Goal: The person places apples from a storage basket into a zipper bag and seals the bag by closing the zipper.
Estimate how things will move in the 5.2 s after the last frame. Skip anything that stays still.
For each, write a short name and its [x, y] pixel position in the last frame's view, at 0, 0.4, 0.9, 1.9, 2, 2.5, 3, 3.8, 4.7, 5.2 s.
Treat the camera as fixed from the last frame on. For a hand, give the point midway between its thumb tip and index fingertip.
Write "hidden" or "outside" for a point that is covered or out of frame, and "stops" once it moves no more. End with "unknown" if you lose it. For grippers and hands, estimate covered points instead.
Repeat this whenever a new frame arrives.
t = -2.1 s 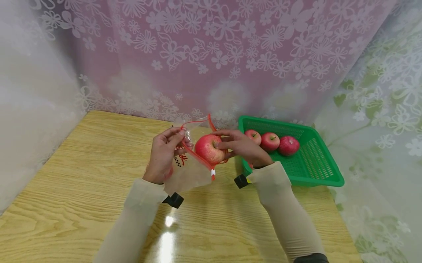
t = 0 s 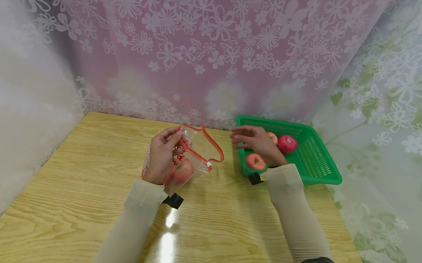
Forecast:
right hand: [237, 133] [243, 134] [250, 137] [263, 145] [264, 146] [263, 152] [262, 156] stops

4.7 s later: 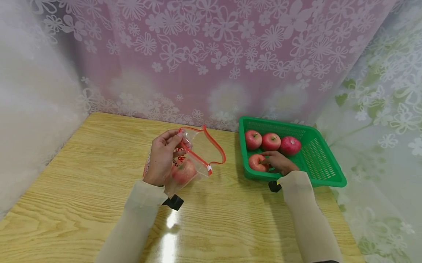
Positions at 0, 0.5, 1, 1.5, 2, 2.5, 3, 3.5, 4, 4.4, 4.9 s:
orange-red apple: [258, 163] [258, 162] [259, 161] [260, 160] [261, 156] [262, 152] [261, 150] [255, 147] [243, 143] [233, 144] [223, 146]
right hand: [264, 158] [265, 157] [266, 156] [268, 153] [271, 149] [273, 145] [272, 142] [265, 140] [253, 135] [244, 134] [233, 135]

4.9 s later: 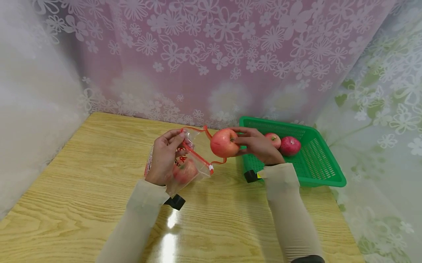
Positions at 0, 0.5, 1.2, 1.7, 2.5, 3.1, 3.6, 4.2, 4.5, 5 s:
orange-red apple: [225, 143] [215, 144] [207, 147] [202, 145] [200, 157] stops
right hand: [234, 135] [226, 135] [218, 137] [213, 136] [211, 136] [223, 135] [230, 133] [239, 135] [236, 139] [228, 145]

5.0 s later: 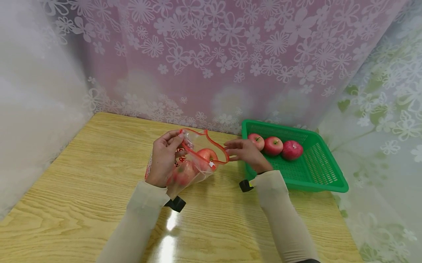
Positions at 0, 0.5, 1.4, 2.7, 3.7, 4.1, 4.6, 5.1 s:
clear zipper bag with red seal: [191, 160] [191, 160] [192, 160] [202, 158] stops
red-yellow apple: [185, 173] [185, 173] [188, 173] [202, 173] stops
orange-red apple: [207, 159] [207, 159] [208, 160] [213, 161] stops
red apple: hidden hidden [171, 176] [184, 173] stops
right hand: [230, 148] [226, 153] [230, 152] [238, 139] [241, 142] [241, 141] [245, 138] [257, 134]

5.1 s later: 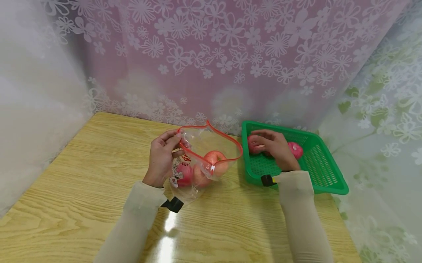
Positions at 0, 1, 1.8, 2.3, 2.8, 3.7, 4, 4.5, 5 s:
deep pink-red apple: [295, 150] [295, 150] [295, 150] [295, 150] [291, 151] hidden hidden [295, 149] [300, 143]
right hand: [257, 135] [291, 132] [310, 144] [306, 151] [301, 153] unknown

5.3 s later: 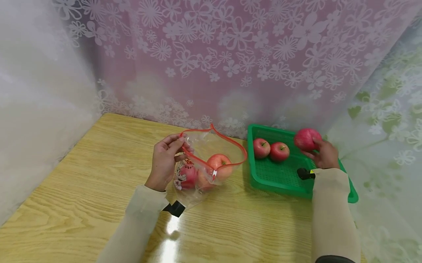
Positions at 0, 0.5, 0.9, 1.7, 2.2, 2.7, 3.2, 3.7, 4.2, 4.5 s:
deep pink-red apple: [308, 140] [297, 133] [283, 133] [251, 134] [231, 141] [221, 143] [212, 152] stops
right hand: [317, 136] [310, 128] [296, 128] [264, 127] [244, 131] [232, 133] [230, 135] [237, 134] [248, 133] [250, 135]

